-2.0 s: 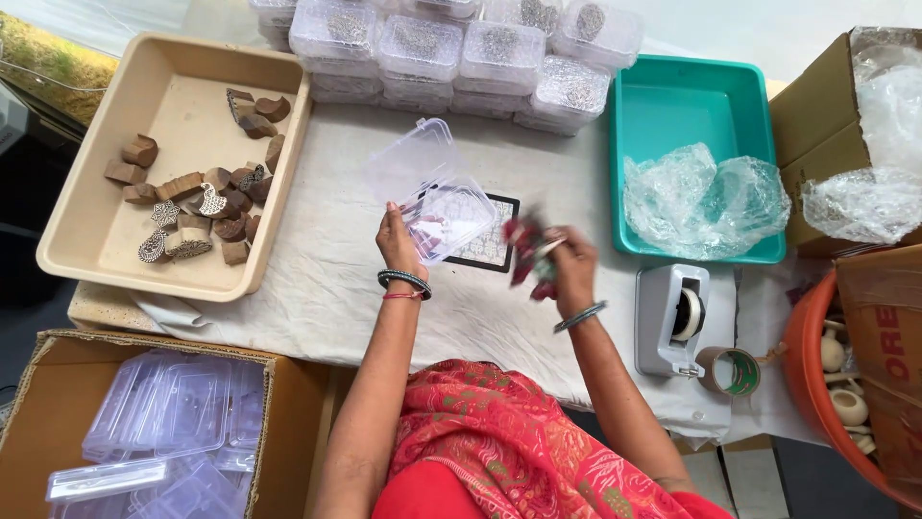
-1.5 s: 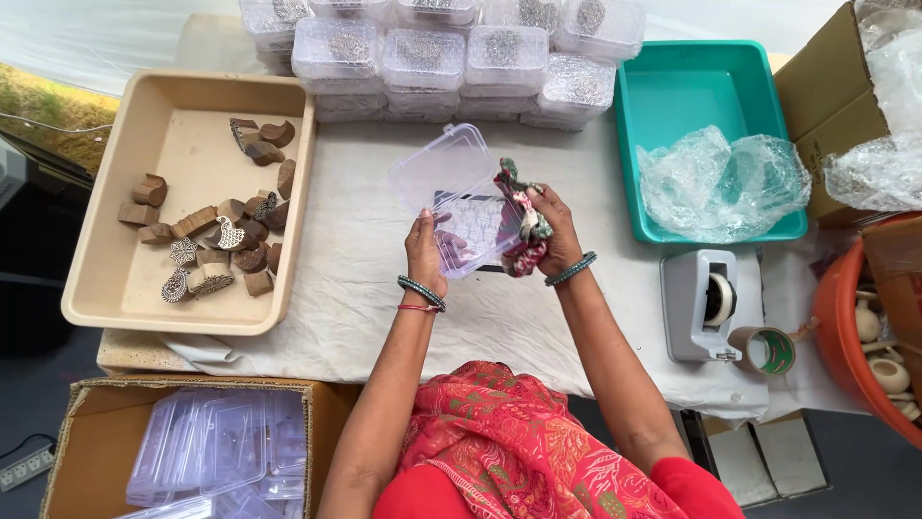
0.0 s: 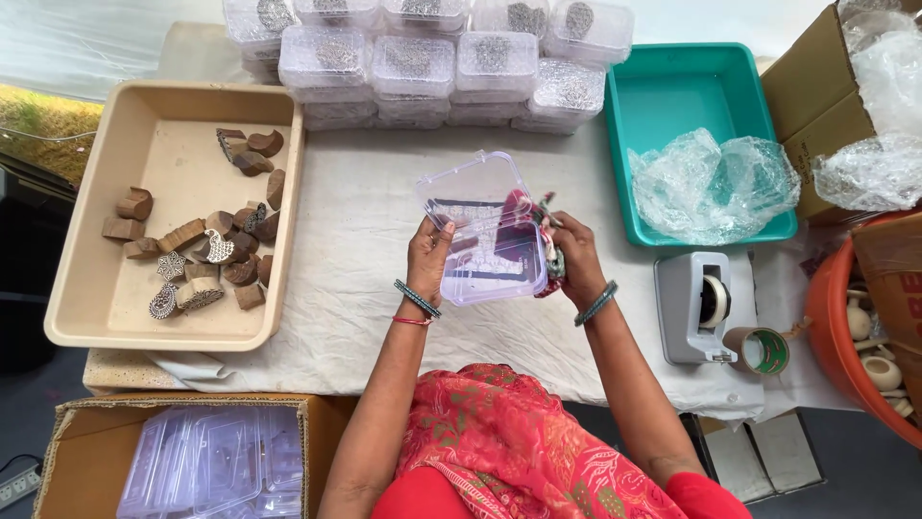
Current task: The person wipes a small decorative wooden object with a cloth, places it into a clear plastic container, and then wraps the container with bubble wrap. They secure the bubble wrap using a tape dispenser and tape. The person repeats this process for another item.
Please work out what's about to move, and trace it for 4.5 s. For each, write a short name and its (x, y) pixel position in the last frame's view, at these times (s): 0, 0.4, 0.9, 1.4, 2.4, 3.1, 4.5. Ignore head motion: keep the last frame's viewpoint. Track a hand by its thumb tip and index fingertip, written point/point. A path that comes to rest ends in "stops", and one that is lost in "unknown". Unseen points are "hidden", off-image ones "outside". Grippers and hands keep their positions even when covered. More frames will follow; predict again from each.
clear plastic hinged container: (484, 234) (478, 238) (486, 253) (483, 254) (477, 259) (475, 257) (470, 209)
red and green patterned cloth: (530, 238) (580, 234) (510, 212) (507, 229) (524, 262) (539, 275) (484, 283)
left hand: (453, 223)/(457, 213) (439, 230)/(440, 235) (458, 245)/(467, 239) (455, 239)/(461, 228) (430, 233)/(452, 228) (441, 229)/(453, 211) (444, 239)/(443, 234)
right hand: (548, 233)/(538, 228) (593, 247)/(590, 230) (503, 226)/(502, 208) (506, 243)/(503, 227) (530, 241)/(509, 228) (540, 265)/(523, 254) (483, 274)/(479, 248)

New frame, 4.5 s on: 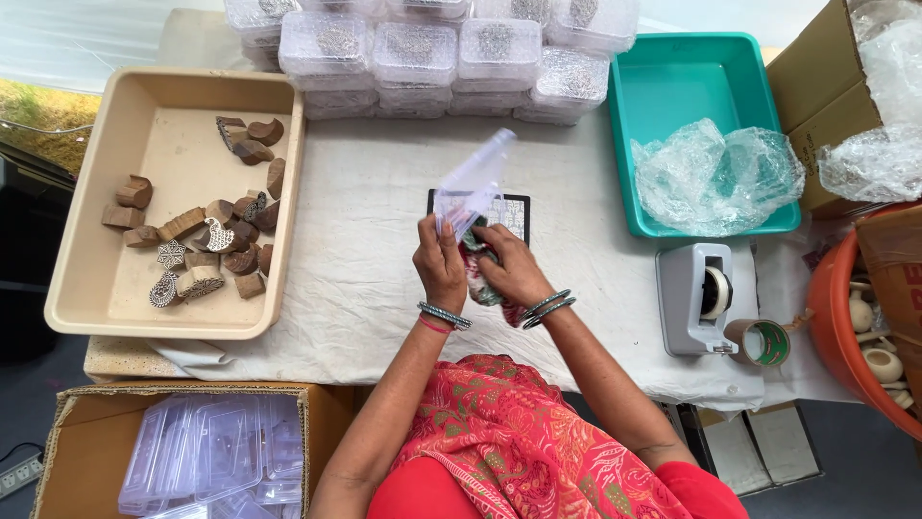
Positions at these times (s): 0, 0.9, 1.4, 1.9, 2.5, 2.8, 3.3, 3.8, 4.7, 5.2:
clear plastic hinged container: (470, 195) (436, 207) (438, 211) (471, 224) (483, 244) (478, 265) (476, 277) (481, 281) (487, 232) (468, 217)
red and green patterned cloth: (484, 270) (512, 253) (513, 250) (527, 218) (593, 233) (487, 247) (547, 247) (538, 278) (619, 258) (619, 258)
left hand: (444, 225)/(443, 220) (433, 226)/(421, 216) (438, 241)/(435, 222) (471, 250)/(473, 228) (450, 242)/(452, 227) (478, 249)/(465, 215) (462, 265)/(441, 221) (449, 256)/(432, 218) (474, 278)/(452, 240) (462, 270)/(449, 230)
right hand: (483, 261)/(479, 234) (540, 267)/(524, 240) (534, 267)/(521, 244) (541, 215)/(534, 190) (612, 233)/(610, 220) (508, 263)/(503, 243) (566, 241)/(555, 223) (535, 263)/(525, 249) (517, 204)/(514, 209) (500, 213)/(523, 200)

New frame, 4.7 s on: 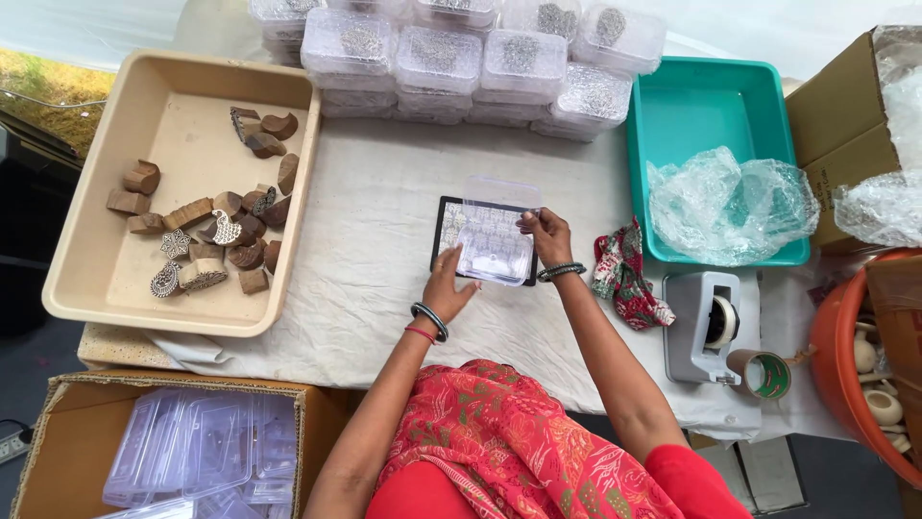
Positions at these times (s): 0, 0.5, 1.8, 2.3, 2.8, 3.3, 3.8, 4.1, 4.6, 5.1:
clear plastic hinged container: (496, 238) (477, 222) (488, 219) stops
red and green patterned cloth: (627, 277) (627, 277) (627, 277) (627, 277) (627, 277) (617, 254) (622, 268) (588, 270) (513, 285) (543, 281)
carved wooden peacock block: (225, 228) (225, 228) (225, 228) (225, 228) (232, 211) (330, 263) (447, 263) (502, 266) (507, 255) (517, 276)
left hand: (478, 283)/(459, 243) (467, 274)/(457, 233) (379, 314)/(373, 299) (218, 267)/(206, 257) (256, 220)/(220, 209) (344, 274)/(339, 264) (461, 288)/(446, 252) (510, 290)/(499, 255) (510, 286)/(501, 263) (521, 306)/(516, 266)
right hand: (526, 212)/(522, 217) (509, 220)/(532, 209) (537, 255)/(538, 246) (549, 266)/(555, 260) (589, 296)/(599, 286) (616, 286)/(640, 269) (634, 287)/(646, 282) (606, 302)/(613, 269) (529, 304)/(524, 277) (541, 276)/(546, 256)

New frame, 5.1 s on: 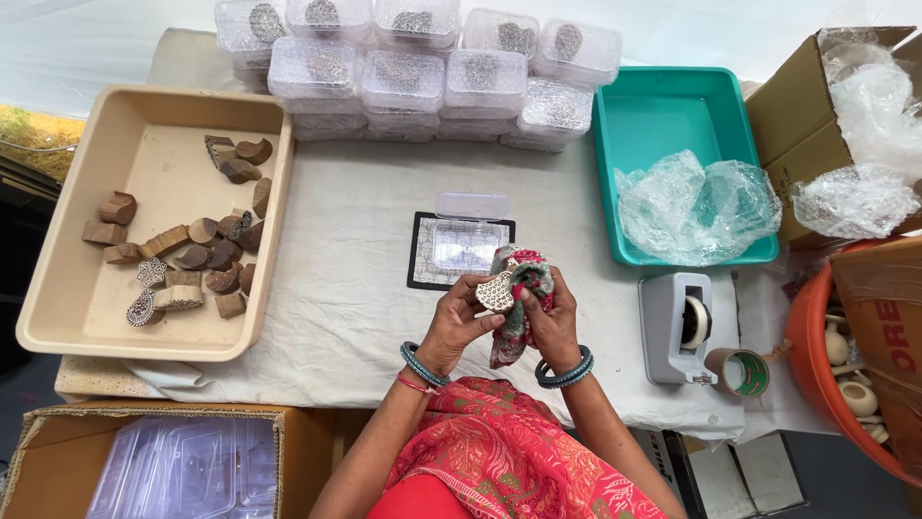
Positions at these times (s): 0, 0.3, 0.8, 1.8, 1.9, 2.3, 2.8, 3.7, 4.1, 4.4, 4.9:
red and green patterned cloth: (521, 296) (523, 290) (501, 295) (517, 313) (516, 315) (505, 318) (495, 289) (503, 318) (507, 304) (501, 315) (495, 309)
carved wooden peacock block: (496, 291) (490, 289) (482, 295) (485, 283) (487, 285) (481, 287) (478, 276) (478, 277) (484, 277) (477, 282) (471, 285)
left hand: (501, 320)/(496, 281) (491, 300)/(494, 266) (487, 322)/(483, 292) (473, 296)/(471, 266) (475, 297)/(475, 272) (495, 306)/(486, 273) (467, 286)/(474, 268) (477, 293)/(463, 259) (483, 297)/(472, 261) (479, 297)/(471, 268) (469, 292)/(469, 270)
right hand: (520, 290)/(525, 270) (526, 292)/(530, 273) (508, 305)/(508, 284) (512, 317)/(514, 277) (507, 319)/(505, 289) (514, 291)/(513, 277) (481, 309)/(492, 266) (490, 306)/(499, 294) (503, 293)/(507, 275) (497, 300)/(502, 285) (506, 311)/(496, 280)

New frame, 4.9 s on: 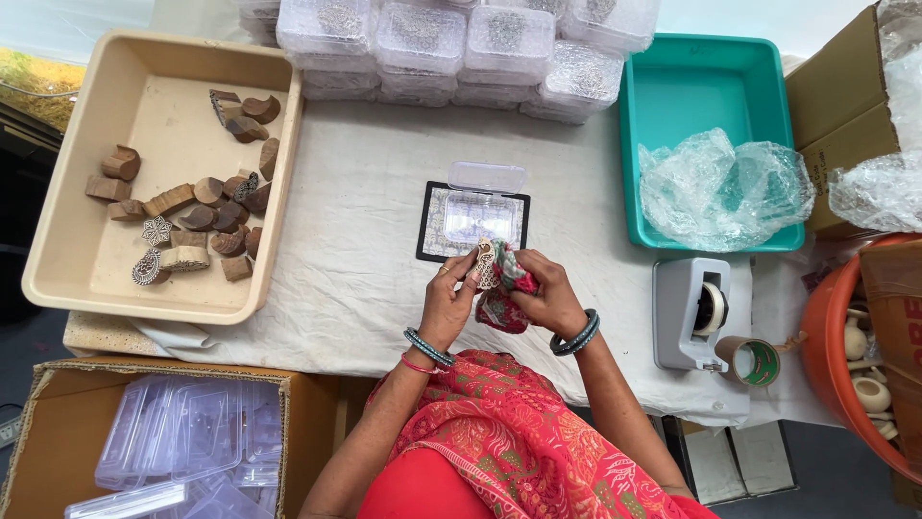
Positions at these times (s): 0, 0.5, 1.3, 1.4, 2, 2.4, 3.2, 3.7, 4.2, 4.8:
red and green patterned cloth: (504, 288) (508, 285) (507, 300) (554, 266) (591, 251) stops
carved wooden peacock block: (486, 265) (485, 258) (467, 242) (477, 253) (502, 249) (484, 224) stops
left hand: (479, 271)/(480, 248) (488, 272)/(464, 228) (452, 250)/(455, 241) (461, 256)/(465, 245) (459, 248)/(459, 243) (469, 262)/(457, 232) (462, 273)/(459, 240) stops
right hand: (517, 292)/(508, 259) (505, 284)/(504, 262) (519, 305)/(522, 285) (559, 279)/(583, 251) (495, 262)/(502, 246) (484, 229)/(493, 221) (503, 225)/(499, 210) (487, 225)/(485, 212) (518, 226)/(519, 211) (520, 180)/(523, 169)

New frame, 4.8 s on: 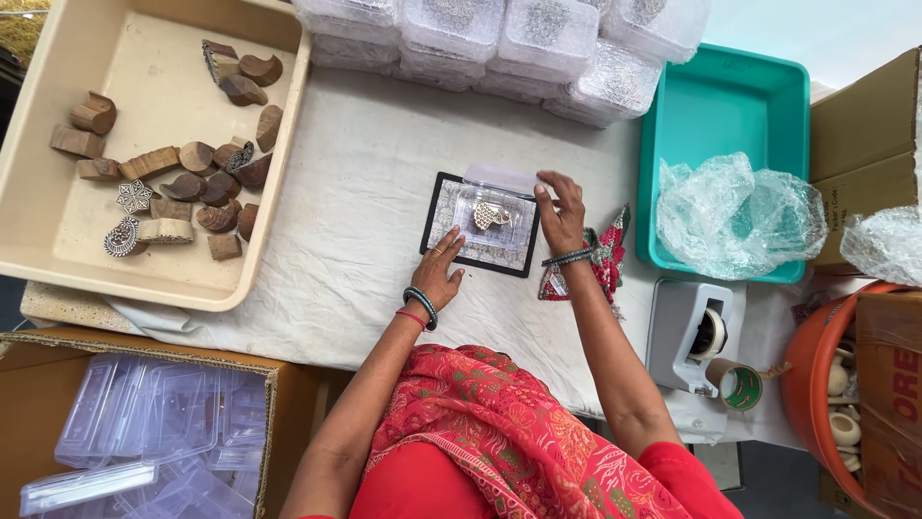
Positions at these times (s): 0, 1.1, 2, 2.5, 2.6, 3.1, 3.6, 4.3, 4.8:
small bubble wrap piece: (703, 206) (703, 206) (703, 206) (703, 206) (703, 206) (703, 206) (703, 206) (719, 210) (762, 266)
large bubble wrap piece: (778, 218) (778, 218) (778, 218) (778, 218) (778, 218) (778, 218) (778, 218) (785, 222) (822, 254)
left hand: (461, 271)/(464, 236) (468, 247)/(468, 213) (454, 238)/(464, 218) (460, 260)/(461, 218) (456, 267)/(460, 225) (450, 271)/(465, 233) (463, 267)/(468, 228) (597, 298)/(583, 256) (727, 297)/(746, 235)
right hand: (538, 186)/(542, 175) (506, 255)/(528, 199) (503, 257)/(519, 203) (499, 256)/(530, 210) (500, 254)/(534, 214) (512, 254)/(533, 234) (617, 287)/(620, 281) (763, 210)/(768, 210) (851, 270)/(837, 266)

